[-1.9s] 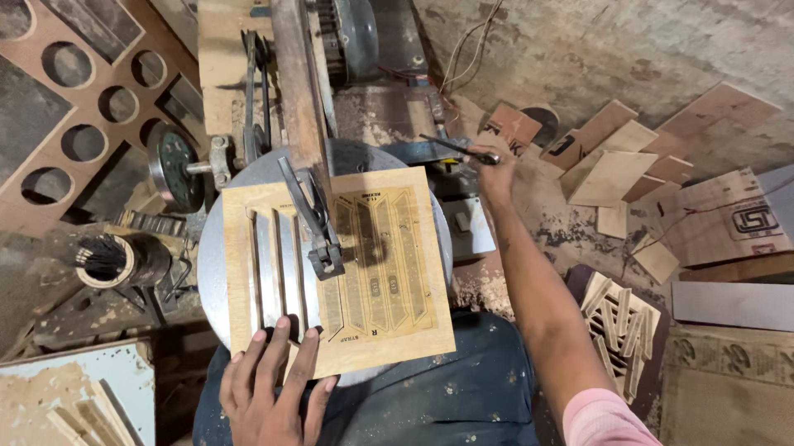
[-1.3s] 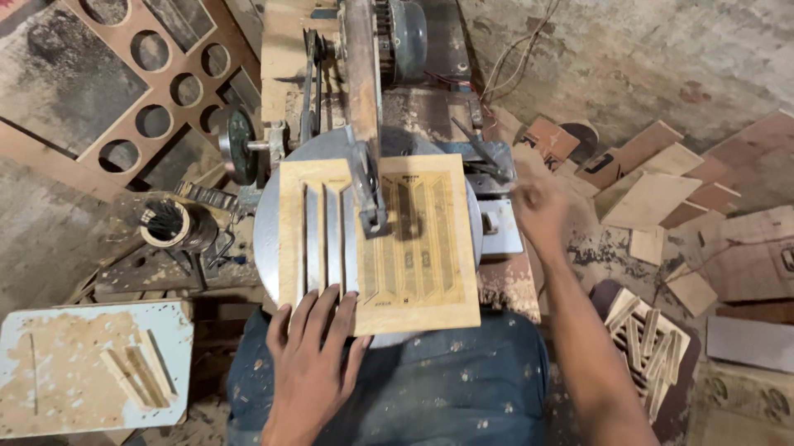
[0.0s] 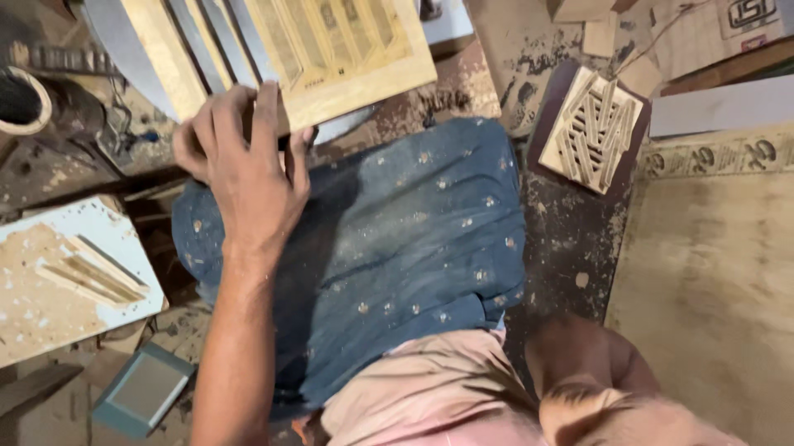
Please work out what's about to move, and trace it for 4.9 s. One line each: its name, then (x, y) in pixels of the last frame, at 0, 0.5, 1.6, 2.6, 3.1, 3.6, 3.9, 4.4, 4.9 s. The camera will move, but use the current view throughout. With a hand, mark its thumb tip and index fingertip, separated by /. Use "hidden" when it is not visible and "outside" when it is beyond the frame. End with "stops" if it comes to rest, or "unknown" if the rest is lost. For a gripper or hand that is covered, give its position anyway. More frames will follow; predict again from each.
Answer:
slotted plywood panel with paper pattern: (279, 25) outside outside (286, 18) (294, 23) (279, 29) stops
narrow cut wood strip: hidden (265, 11) (149, 114) (71, 297) stops
left hand: (303, 132)/(270, 93) (303, 131)/(274, 88) (187, 176)/(165, 183) (94, 164)/(64, 144) (311, 5)/outside outside outside outside outside
right hand: outside (429, 35)/(401, 49) (438, 66)/(414, 70) outside outside (341, 52)/(334, 41) (351, 59)/(342, 42) (340, 23)/(324, 3) outside

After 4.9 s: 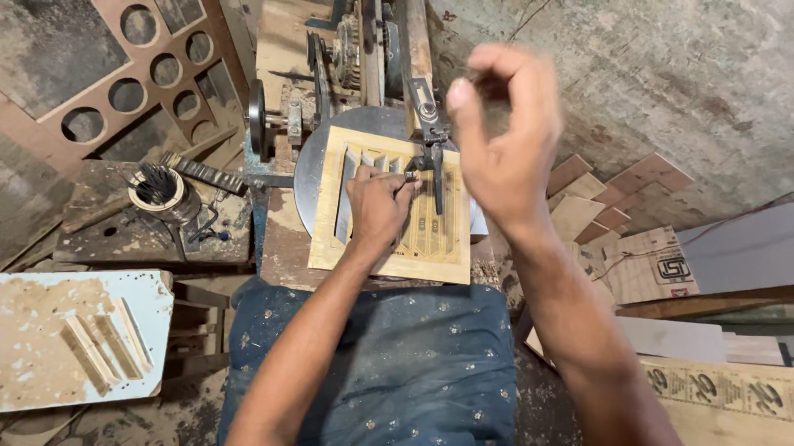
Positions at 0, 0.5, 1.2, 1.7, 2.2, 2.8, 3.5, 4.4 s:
slotted plywood panel with paper pattern: (393, 204) (393, 204) (396, 205) (433, 154) (477, 173) (454, 181) (434, 179) (380, 199)
left hand: (420, 185)/(411, 189) (402, 189)/(401, 186) (335, 239)/(314, 218) (414, 191)/(418, 181) (428, 184)/(437, 181) (433, 169)/(444, 159) (437, 181)/(428, 167) (383, 211)/(373, 178)
right hand: (461, 94)/(480, 73) (460, 110)/(424, 121) (465, 224)/(469, 216) (515, 204)/(498, 202) (519, 197)/(489, 200) (507, 202)/(476, 205) (498, 199)/(476, 197) (453, 87)/(427, 87)

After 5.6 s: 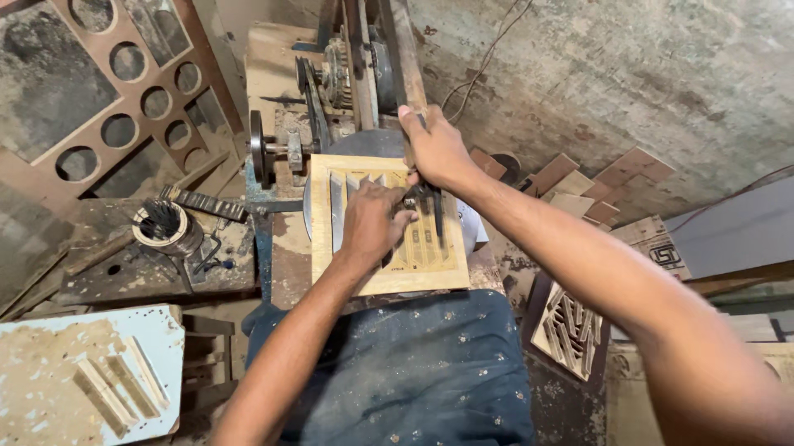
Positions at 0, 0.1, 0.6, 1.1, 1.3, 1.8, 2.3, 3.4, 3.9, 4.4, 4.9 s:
slotted plywood panel with paper pattern: (387, 223) (387, 224) (385, 222) (385, 222) (385, 222) (383, 226) (382, 218) (372, 225) (367, 228) (375, 217) (382, 214)
left hand: (416, 215)/(406, 191) (418, 212)/(411, 191) (417, 217)/(412, 218) (396, 227)/(403, 204) (375, 224)/(395, 201) (377, 188)/(367, 154) (376, 182)/(364, 147) unknown
right hand: (403, 109)/(417, 125) (404, 111)/(419, 128) (416, 126)/(422, 143) (433, 250)/(445, 213) (430, 241)/(429, 224) (388, 125)/(389, 140) (511, 368)/(511, 354) unknown

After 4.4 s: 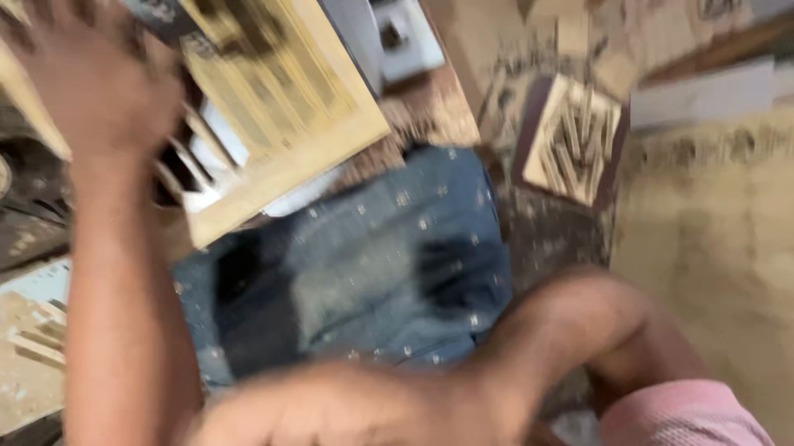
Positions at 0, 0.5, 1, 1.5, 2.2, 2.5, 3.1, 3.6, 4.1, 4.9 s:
slotted plywood panel with paper pattern: (205, 87) (205, 78) (211, 85) (202, 88) (200, 69) (198, 67) (200, 64) (192, 60) (196, 81) (195, 72)
left hand: (149, 47)/(126, 1) (179, 11)/outside (186, 12)/outside (187, 6)/outside (218, 33)/outside (219, 37)/outside (224, 31)/outside (217, 28)/outside (208, 39)/outside (204, 48)/outside
right hand: outside (416, 75)/(409, 26) (418, 71)/(401, 22) (320, 104)/(313, 35) (311, 123)/(320, 45) (313, 121)/(317, 41) (315, 112)/(319, 33) (315, 104)/(317, 31) (308, 104)/(305, 33) (307, 109)/(310, 42)

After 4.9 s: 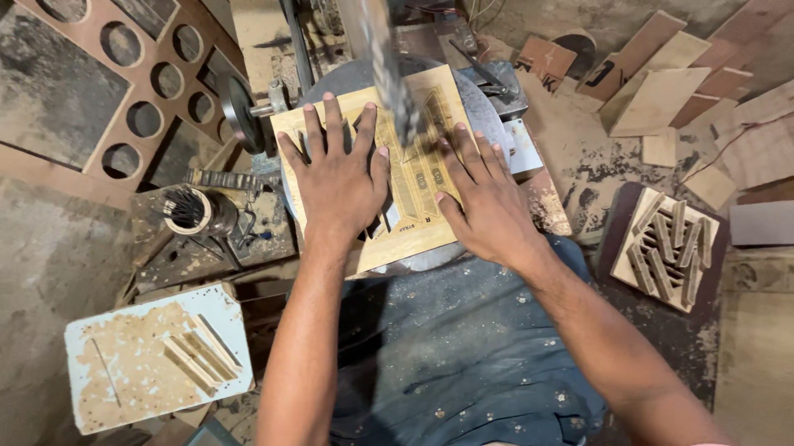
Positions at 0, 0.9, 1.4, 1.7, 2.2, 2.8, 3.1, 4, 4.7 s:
slotted plywood panel with paper pattern: (382, 168) (383, 164) (376, 161) (378, 161) (374, 159) (379, 155) (377, 150) (377, 143) (376, 138)
left hand: (380, 151)/(368, 108) (380, 139)/(368, 98) (375, 145)/(363, 103) (376, 140)/(366, 96) (375, 136)/(365, 93) (377, 127)/(368, 84) (378, 125)/(369, 81) (377, 115)/(368, 73) (374, 108)/(367, 65)
right hand: (441, 197)/(450, 152) (440, 186)/(449, 142) (436, 191)/(441, 138) (439, 186)/(442, 133) (439, 183)/(443, 134) (438, 177)/(442, 133) (439, 175)/(443, 126) (436, 167)/(442, 117) (434, 161)/(441, 118)

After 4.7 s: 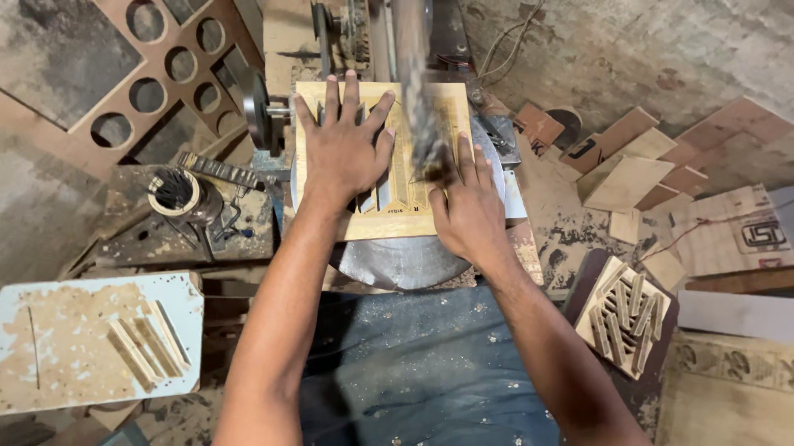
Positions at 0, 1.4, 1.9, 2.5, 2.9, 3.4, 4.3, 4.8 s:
slotted plywood panel with paper pattern: (383, 159) (381, 146) (381, 141) (382, 137) (380, 137) (385, 136) (372, 142) (362, 153)
left hand: (387, 130)/(388, 92) (387, 114)/(388, 77) (388, 110)/(389, 73) (387, 103)/(386, 66) (384, 103)/(383, 68) (383, 104)/(382, 67) (367, 110)/(354, 72) (354, 119)/(334, 78)
right hand: (434, 191)/(447, 153) (436, 183)/(446, 132) (436, 177)/(449, 132) (434, 174)/(444, 128) (430, 166)/(447, 128) (408, 239)/(428, 191) (407, 238)/(432, 187) (408, 232)/(433, 182)

